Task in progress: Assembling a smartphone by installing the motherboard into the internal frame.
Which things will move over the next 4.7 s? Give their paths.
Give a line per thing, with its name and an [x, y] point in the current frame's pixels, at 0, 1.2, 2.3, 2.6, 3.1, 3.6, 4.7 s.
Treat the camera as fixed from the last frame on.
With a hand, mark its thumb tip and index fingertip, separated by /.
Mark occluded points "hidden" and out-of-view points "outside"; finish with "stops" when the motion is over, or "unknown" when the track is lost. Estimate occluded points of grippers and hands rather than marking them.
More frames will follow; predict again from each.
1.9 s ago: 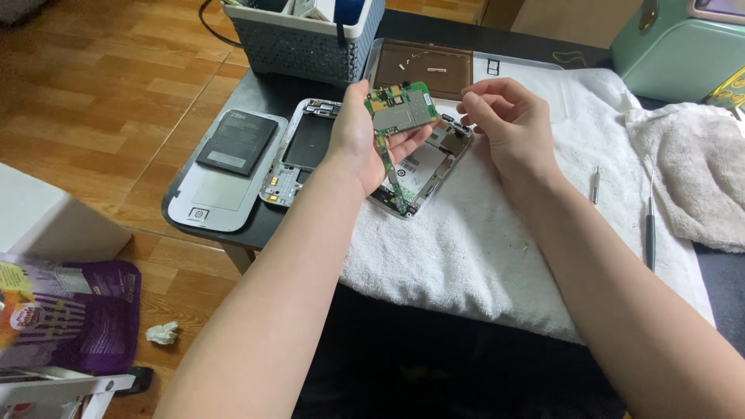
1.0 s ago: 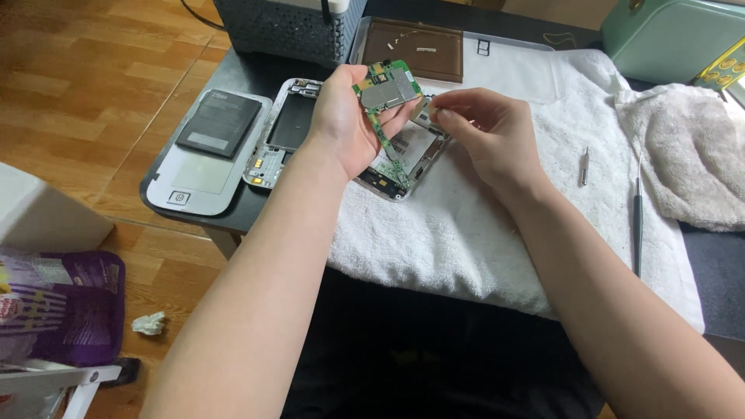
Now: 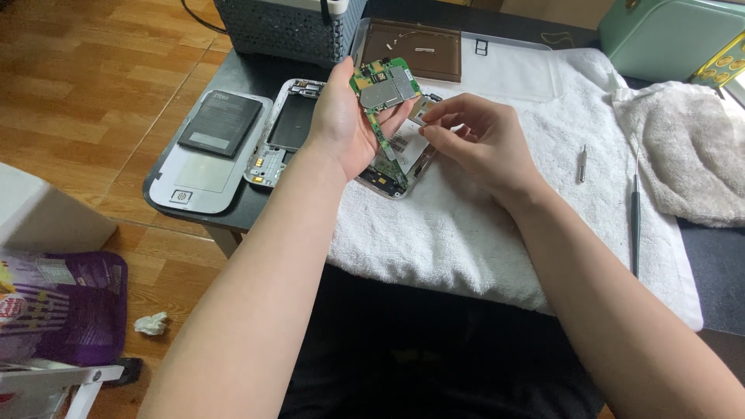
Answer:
green motherboard: [384, 88] [390, 90] [397, 87] [401, 86] [400, 89] stops
left hand: [348, 60]/[392, 69] [357, 72]/[397, 71] [366, 57]/[395, 70] [372, 59]/[394, 71] [373, 59]/[392, 72] [374, 56]/[393, 78] [380, 71]/[396, 74]
right hand: [424, 131]/[424, 124] [442, 120]/[440, 108] [430, 62]/[429, 53] [434, 66]/[435, 57] [435, 70]/[426, 63] [433, 70]/[427, 62] [469, 177]/[477, 175]

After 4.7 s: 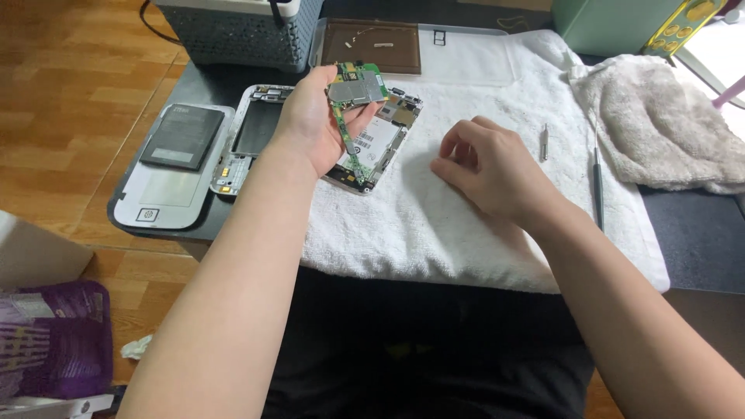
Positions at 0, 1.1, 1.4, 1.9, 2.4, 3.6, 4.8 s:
green motherboard: [356, 87] [352, 82] [350, 73] [352, 70] [348, 67] [319, 85] [322, 87]
left hand: [337, 70]/[355, 71] [335, 68]/[350, 73] [344, 67]/[349, 77] [359, 80]/[351, 75] [335, 67]/[358, 75] [279, 40]/[350, 71] [276, 50]/[344, 68]
right hand: [436, 166]/[445, 163] [420, 64]/[427, 84] [410, 41]/[393, 47] [404, 57]/[381, 59] [397, 44]/[381, 29] [402, 41]/[399, 44] [368, 57]/[360, 66]

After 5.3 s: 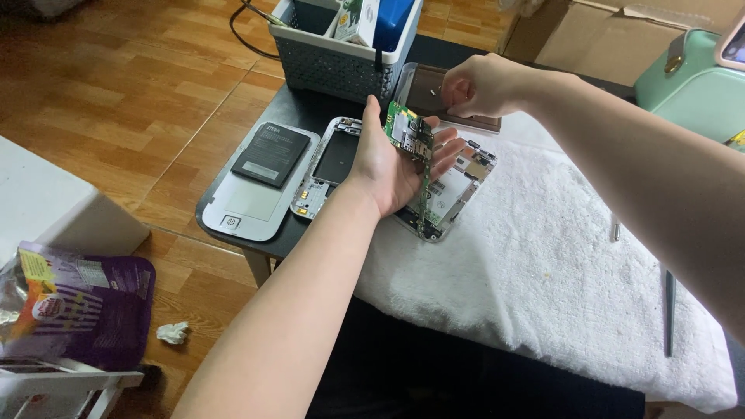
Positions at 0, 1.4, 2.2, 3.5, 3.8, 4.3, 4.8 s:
green motherboard: [410, 133] [506, 207] [529, 246] [533, 267] [533, 268] [533, 271] [529, 265]
tiny black camera module: hidden [562, 191] [570, 230] [561, 254] [560, 254] [555, 254] [550, 251]
left hand: [369, 97]/[437, 119] [518, 199]/[501, 190] [545, 230]/[539, 224] [550, 247]/[561, 246] [554, 251]/[559, 251] [555, 251]/[554, 250] [546, 243]/[547, 248]
right hand: [450, 114]/[450, 110] [562, 200]/[569, 185] [576, 240]/[578, 214] [559, 266]/[569, 241] [558, 267]/[567, 243] [558, 266]/[563, 243] [557, 261]/[560, 240]

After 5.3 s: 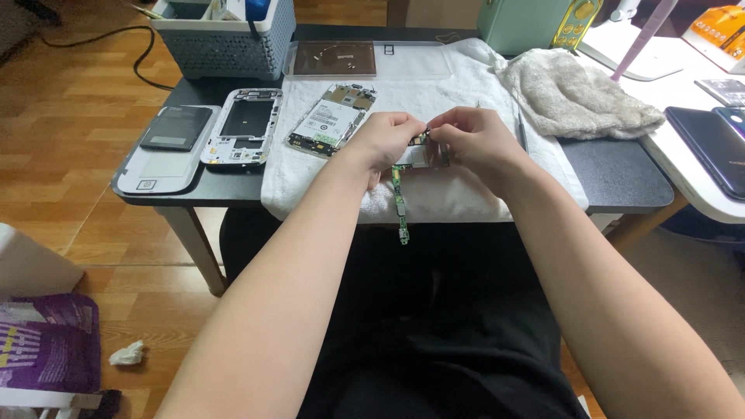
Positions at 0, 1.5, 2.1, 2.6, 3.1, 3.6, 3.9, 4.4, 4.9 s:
green motherboard: [419, 152] [417, 155] [404, 124] [385, 116] [389, 119] [371, 110] [370, 110] [364, 104] [391, 92]
left hand: [422, 129]/[429, 139] [430, 126]/[424, 136] [398, 103]/[397, 109] [367, 93]/[371, 103] [373, 94]/[372, 98] [345, 93]/[348, 101] [346, 94]/[347, 106] [335, 94]/[342, 99] [365, 51]/[363, 66]
right hand: [426, 136]/[423, 129] [423, 139]/[417, 125] [443, 118]/[431, 115] [431, 131]/[423, 141] [423, 147]/[419, 156] [468, 110]/[444, 121] [462, 131]/[443, 121] [437, 139]/[434, 143] [460, 118]/[466, 123]

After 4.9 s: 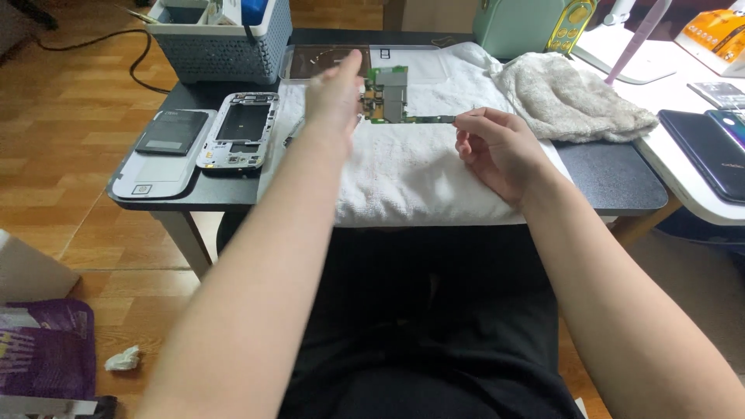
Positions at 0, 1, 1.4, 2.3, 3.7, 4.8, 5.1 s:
green motherboard: [387, 95] [396, 102] [393, 107] [396, 104] stops
phone internal frame with white label: [294, 135] [335, 124] [336, 125] [338, 123] [336, 123] [342, 121] [345, 119]
left hand: [361, 55]/[358, 70] [341, 129]/[307, 111] [333, 128]/[311, 109] [335, 162]/[333, 87] [335, 155]/[333, 92] [358, 149]/[323, 84] [378, 136]/[321, 61]
right hand: [455, 121]/[461, 126] [465, 122]/[471, 124] [461, 122]/[469, 129] [465, 122]/[473, 124] [468, 117]/[465, 116] [469, 118]/[467, 117] [469, 122]/[478, 125]

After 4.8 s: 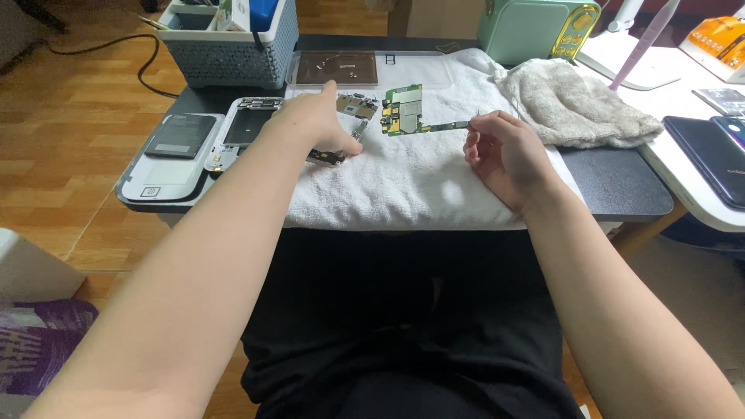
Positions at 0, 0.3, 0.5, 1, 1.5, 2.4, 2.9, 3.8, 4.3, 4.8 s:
green motherboard: [403, 111] [403, 110] [406, 104] [419, 89] [421, 88] [419, 89] [420, 90] [431, 86] stops
phone internal frame with white label: [347, 126] [349, 124] [366, 121] [375, 133] [371, 136] [374, 134] [375, 133] [378, 140] stops
left hand: [362, 153]/[328, 89] [382, 140]/[326, 66] [396, 128]/[343, 72] [390, 136]/[346, 82] [386, 145]/[345, 88] [402, 148]/[346, 100] [404, 146]/[349, 101] [391, 118]/[387, 117] [395, 120]/[395, 119] [395, 126]/[401, 116]
right hand: [473, 123]/[471, 122] [473, 127]/[482, 131] [474, 128]/[483, 131] [483, 119]/[491, 124] [488, 117]/[492, 122] [488, 117]/[487, 117] [489, 116]/[488, 117] [496, 115]/[502, 122] [499, 116]/[498, 116] [499, 115]/[497, 116]

